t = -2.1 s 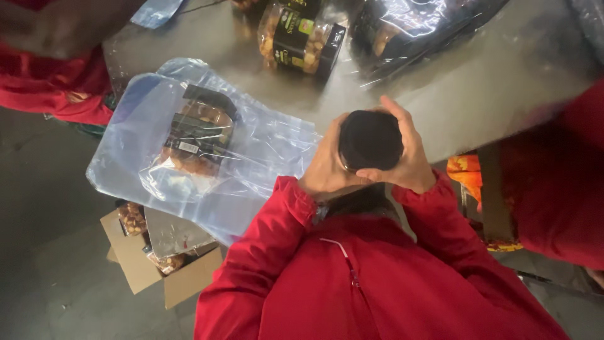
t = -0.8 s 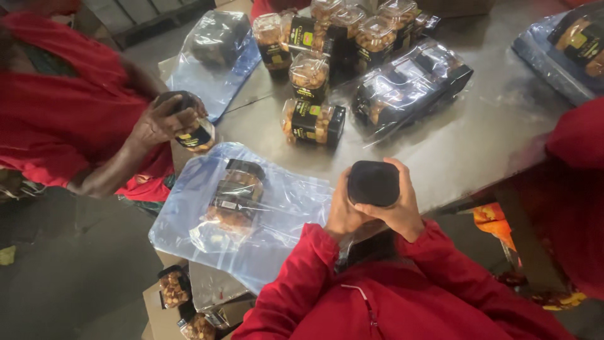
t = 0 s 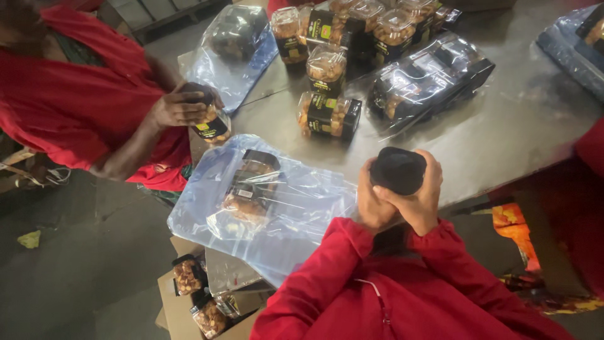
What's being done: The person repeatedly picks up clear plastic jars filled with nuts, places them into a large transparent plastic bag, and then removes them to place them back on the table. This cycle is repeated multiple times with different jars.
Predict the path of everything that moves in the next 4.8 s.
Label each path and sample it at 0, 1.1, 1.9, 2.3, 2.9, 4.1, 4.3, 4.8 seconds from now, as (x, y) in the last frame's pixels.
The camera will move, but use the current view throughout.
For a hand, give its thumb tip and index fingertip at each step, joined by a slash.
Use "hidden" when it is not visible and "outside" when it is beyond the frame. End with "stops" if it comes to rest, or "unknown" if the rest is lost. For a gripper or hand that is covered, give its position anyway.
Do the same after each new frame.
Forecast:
black-lidded jar of nuts: (396, 173) (398, 201) (396, 212) (368, 160) (363, 157) (365, 162) (359, 155) (358, 158)
left hand: (402, 185)/(375, 158) (392, 237)/(394, 177) (389, 245)/(388, 184) (385, 189)/(349, 146) (377, 183)/(342, 144) (376, 187)/(337, 148) (364, 183)/(325, 154) outside
right hand: (378, 188)/(417, 152) (397, 234)/(395, 171) (392, 246)/(401, 175) (387, 184)/(414, 136) (354, 180)/(378, 124) (398, 161)/(405, 137) (389, 172)/(395, 164) (378, 176)/(385, 170)

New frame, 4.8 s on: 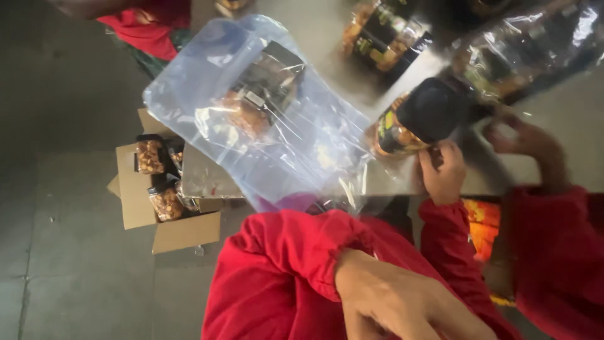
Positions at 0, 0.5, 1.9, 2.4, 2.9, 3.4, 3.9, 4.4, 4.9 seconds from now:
left hand: outside outside (415, 234)/(420, 231) (414, 234)/(417, 237) (414, 230)/(416, 232) (413, 227)/(416, 229) stops

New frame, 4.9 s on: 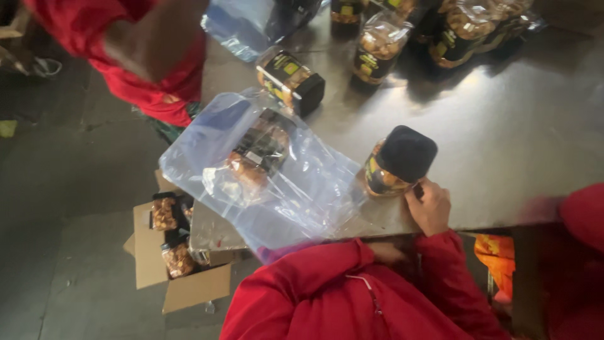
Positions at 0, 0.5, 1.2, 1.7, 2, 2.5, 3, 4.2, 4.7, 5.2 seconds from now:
black-lidded jar of nuts: (398, 162) (398, 162) (398, 162) (398, 162) (398, 162) (393, 168) (371, 167) (406, 180) (411, 172) (421, 185)
left hand: (412, 264)/(420, 263) (410, 269)/(417, 268) (413, 268)/(423, 265) (417, 274)/(427, 271) (431, 286)/(442, 284) (400, 196)/(379, 140) (392, 194)/(383, 149) (424, 205)/(405, 152) (421, 200)/(403, 139) (414, 206)/(410, 150)
right hand: (406, 188)/(413, 183) (411, 190)/(417, 182) (416, 191)/(421, 184) (417, 191)/(423, 184) (418, 191)/(423, 184) (429, 188)/(441, 170) (390, 185)/(436, 142) (402, 185)/(445, 149) (418, 188)/(453, 143) (407, 192)/(444, 156)

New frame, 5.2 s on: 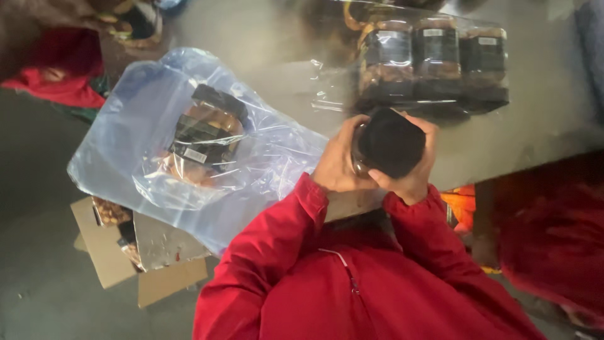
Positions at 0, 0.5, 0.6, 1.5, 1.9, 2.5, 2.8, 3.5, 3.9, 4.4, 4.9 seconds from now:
black-lidded jar of nuts: (387, 145) (391, 155) (393, 158) (390, 144) (373, 122) (379, 116) (380, 117) (386, 117) (387, 113) (399, 102) (392, 145)
left hand: (380, 180)/(368, 115) (378, 187)/(372, 118) (377, 187)/(374, 120) (380, 180)/(371, 110) (390, 151)/(361, 102) (391, 151)/(356, 101) (389, 149)/(358, 103) (386, 151)/(362, 102) (383, 153)/(363, 98) (393, 149)/(355, 89) (383, 146)/(389, 116)
right hand: (370, 168)/(407, 118) (375, 177)/(408, 122) (376, 179)/(408, 122) (382, 172)/(411, 110) (362, 139)/(391, 85) (351, 133)/(372, 83) (360, 128)/(372, 85) (364, 136)/(368, 90) (365, 141)/(364, 91) (439, 92)/(401, 52) (476, 102)/(424, 88)

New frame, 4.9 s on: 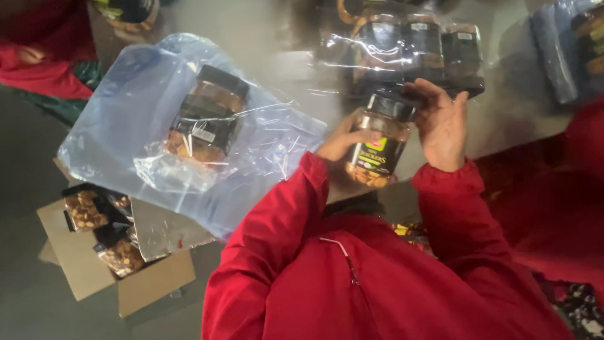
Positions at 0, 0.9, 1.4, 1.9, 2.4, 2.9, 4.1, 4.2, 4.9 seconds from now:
black-lidded jar of nuts: (379, 140) (386, 130) (388, 134) (387, 137) (388, 136) (384, 144) (377, 140) (379, 140) (397, 174)
left hand: (378, 136)/(380, 110) (395, 164)/(370, 101) (383, 173)/(379, 106) (382, 174)/(379, 111) (384, 174)/(386, 110) (377, 168)/(381, 115) (300, 186)/(292, 158) (293, 183)/(290, 172) (304, 203)/(311, 182)
right hand: (464, 94)/(416, 82) (400, 161)/(432, 101) (373, 161)/(388, 101) (376, 169)/(384, 109) (376, 166)/(384, 108) (427, 150)/(411, 129) (376, 171)/(416, 132) (377, 174)/(416, 131) (412, 203)/(422, 158)

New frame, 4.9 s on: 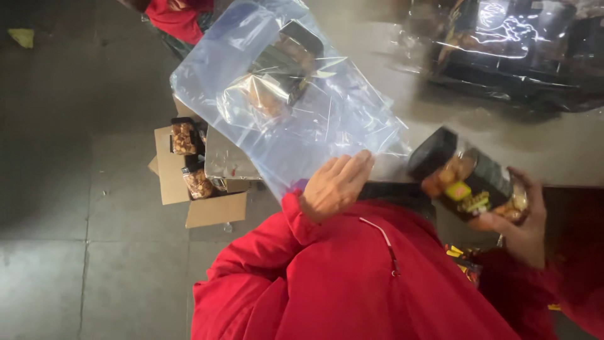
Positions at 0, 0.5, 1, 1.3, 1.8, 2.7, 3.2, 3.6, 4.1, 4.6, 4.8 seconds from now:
black-lidded jar of nuts: (468, 179) (385, 144) (353, 129) (325, 119) (324, 111) (354, 125) (359, 111) (364, 100) (350, 91) stops
black-lidded jar of nuts: (281, 69) (281, 69) (281, 69) (281, 69) (281, 69) (333, 69) (337, 60) (335, 54) (320, 47) stops
transparent plastic bag: (316, 102) (311, 101) (323, 102) (321, 100) (332, 88) (352, 100) (365, 92) (365, 81) (350, 72) (369, 87) (361, 86)
plastic-wrapped pack of jars: (514, 55) (514, 55) (514, 55) (514, 55) (514, 55) (514, 55) (514, 55) (514, 55) (514, 55) (540, 63) (561, 59)
left hand: (358, 180)/(370, 161) (361, 176)/(387, 143) (385, 191)/(413, 169) (386, 197)/(416, 176) (381, 194)/(413, 171) (383, 205)/(422, 182) (386, 204)/(427, 176) (401, 214)/(446, 183) (374, 183)/(403, 164) (364, 184)/(386, 156) (364, 184)/(385, 155)
right hand: (477, 213)/(505, 169) (389, 186)/(424, 142) (356, 179)/(380, 146) (329, 174)/(342, 144) (336, 153)/(345, 123) (389, 130)/(401, 94) (398, 101)/(419, 74) (352, 150)/(405, 103) (390, 159)/(393, 125) (439, 63)/(441, 47) (475, 66)/(473, 54)

